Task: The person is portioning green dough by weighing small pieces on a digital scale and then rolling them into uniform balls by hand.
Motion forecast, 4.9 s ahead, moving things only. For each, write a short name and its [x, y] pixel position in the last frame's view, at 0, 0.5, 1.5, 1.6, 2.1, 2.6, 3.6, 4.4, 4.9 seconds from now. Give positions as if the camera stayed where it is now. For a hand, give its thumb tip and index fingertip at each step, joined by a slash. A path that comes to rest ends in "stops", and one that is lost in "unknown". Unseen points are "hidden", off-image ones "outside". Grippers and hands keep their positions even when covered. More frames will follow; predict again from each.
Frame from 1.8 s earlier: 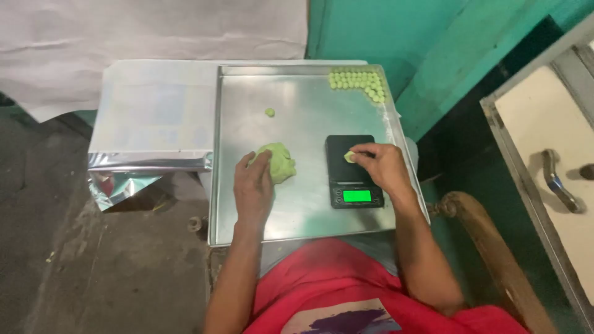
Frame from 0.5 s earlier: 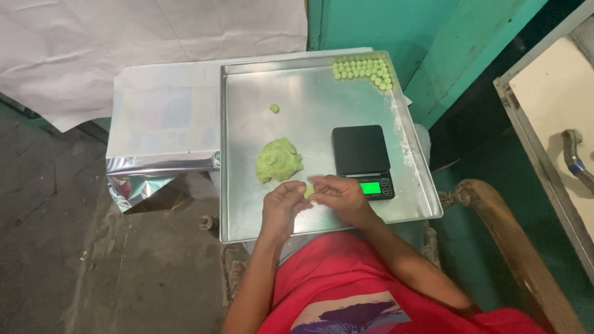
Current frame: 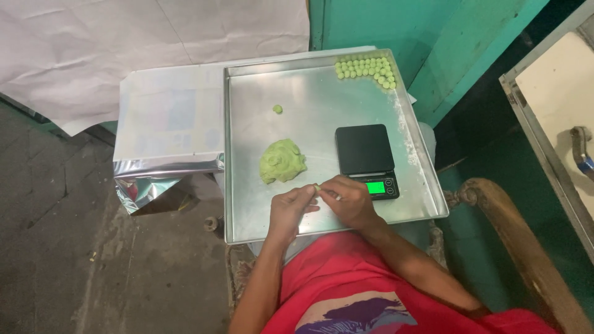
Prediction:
small green dough piece: [316, 188] [313, 187] [313, 192] [313, 191] [310, 193] hidden hidden [304, 189] [308, 187]
left hand: [315, 187]/[317, 186] [312, 191]/[309, 183] [311, 193]/[313, 188] [311, 192]/[311, 185] [306, 187]/[315, 193] [327, 198]/[329, 187] [294, 182]/[302, 173] [298, 187]/[305, 171] [307, 185]/[311, 178]
right hand: [319, 190]/[319, 192] [317, 193]/[317, 188] [315, 198]/[313, 187] [315, 197]/[312, 191] [311, 197]/[311, 193] [319, 183]/[309, 142] [319, 174]/[316, 162] [306, 190]/[303, 185] [307, 196]/[302, 182]

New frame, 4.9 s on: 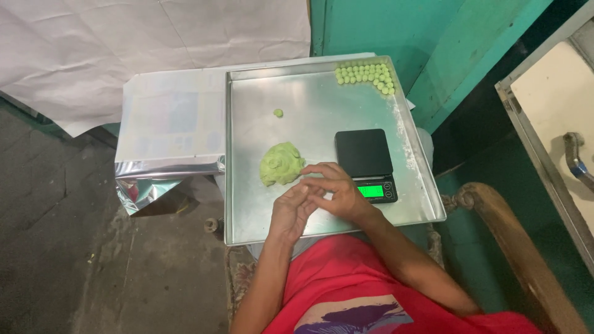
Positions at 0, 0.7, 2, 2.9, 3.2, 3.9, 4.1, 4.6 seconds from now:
small green dough piece: [307, 190] [312, 188] [326, 169] [335, 169] [335, 166] [389, 95] stops
right hand: [306, 198]/[301, 184] [311, 191]/[304, 183] [328, 168]/[318, 162] [337, 165]/[329, 161] [338, 164]/[331, 157] [390, 97]/[393, 91] [395, 95]/[396, 92] [325, 101]/[324, 90]

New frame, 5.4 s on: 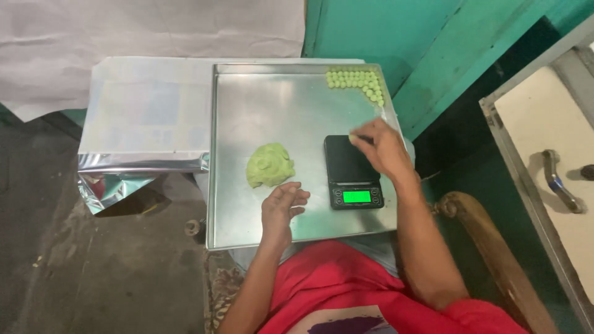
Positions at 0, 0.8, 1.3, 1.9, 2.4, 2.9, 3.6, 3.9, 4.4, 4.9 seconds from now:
small green dough piece: [353, 138] [325, 182] [308, 198] [309, 196] [310, 195] [312, 194] [319, 203] [318, 205] [310, 195] [312, 195]
left hand: [294, 190]/[299, 185] [311, 194]/[305, 183] [301, 193]/[303, 193] [303, 189]/[304, 184] [302, 193]/[306, 189] [304, 193]/[312, 192] [317, 205]/[315, 196] [318, 206]/[317, 198] [305, 195]/[303, 191] [303, 188]/[311, 196]
right hand: [353, 140]/[353, 133] [323, 189]/[325, 179] [308, 203]/[307, 185] [306, 200]/[299, 195] [311, 198]/[310, 192] [310, 200]/[311, 193] [319, 202]/[318, 203] [317, 205]/[317, 206] [311, 202]/[312, 194] [311, 198]/[310, 194]

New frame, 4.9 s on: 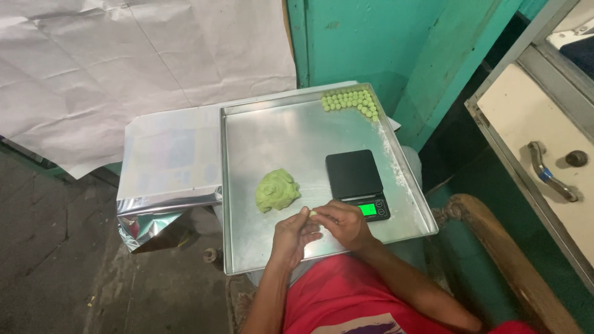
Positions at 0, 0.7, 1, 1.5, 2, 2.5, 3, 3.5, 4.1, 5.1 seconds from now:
small green dough piece: [313, 213] [313, 214] [308, 220] [324, 202] [326, 203] [329, 203] [329, 199] [329, 195] [322, 214] hidden
left hand: [306, 208]/[316, 215] [310, 214]/[313, 210] [312, 216]/[308, 200] [296, 209]/[300, 201] [298, 209]/[304, 204] [298, 209]/[304, 205] [297, 210]/[304, 205] [298, 210]/[305, 204] [320, 224]/[323, 205] [322, 220]/[320, 207]
right hand: [314, 216]/[312, 212] [311, 221]/[308, 211] [311, 225]/[304, 215] [324, 206]/[317, 195] [325, 208]/[316, 206] [326, 207]/[320, 207] [327, 201]/[318, 198] [325, 203]/[324, 190] [316, 216]/[316, 218] [319, 213]/[322, 227]

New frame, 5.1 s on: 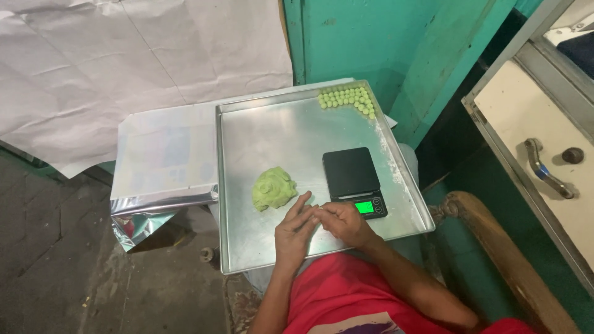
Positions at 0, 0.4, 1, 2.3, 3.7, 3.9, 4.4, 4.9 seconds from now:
small green dough piece: hidden hidden [321, 211] [328, 199] [374, 115] [375, 119] hidden hidden
left hand: [320, 219]/[319, 206] [320, 220]/[319, 207] [318, 219]/[317, 208] [306, 214]/[310, 208] [304, 212]/[309, 207] [305, 212]/[309, 206] [306, 212]/[310, 206] [275, 204]/[269, 190]
right hand: [317, 212]/[321, 226] [317, 215]/[316, 225] [319, 214]/[314, 212] [326, 203]/[321, 196] [374, 118]/[376, 111] [378, 120]/[378, 117] [373, 118]/[374, 117] [359, 118]/[361, 114]

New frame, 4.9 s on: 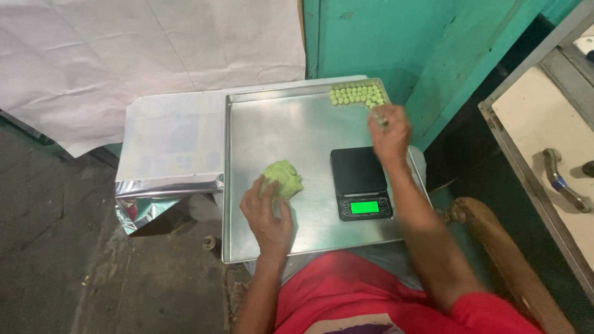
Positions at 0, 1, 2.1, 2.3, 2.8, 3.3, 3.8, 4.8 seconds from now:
small green dough piece: hidden [298, 183] [350, 173] [327, 190] [314, 210] [320, 203] [327, 219] [317, 213]
left hand: [281, 198]/[276, 184] [297, 206]/[290, 180] [319, 187]/[324, 175] [320, 193]/[319, 183] [311, 206]/[311, 203] [318, 212]/[316, 200] [324, 222]/[323, 215] [312, 211]/[317, 212]
right hand: [371, 116]/[374, 112] [296, 188]/[299, 182] [351, 181]/[354, 172] [329, 197]/[329, 188] [313, 220]/[314, 202] [323, 207]/[324, 201] [331, 214]/[330, 217] [318, 218]/[319, 208]

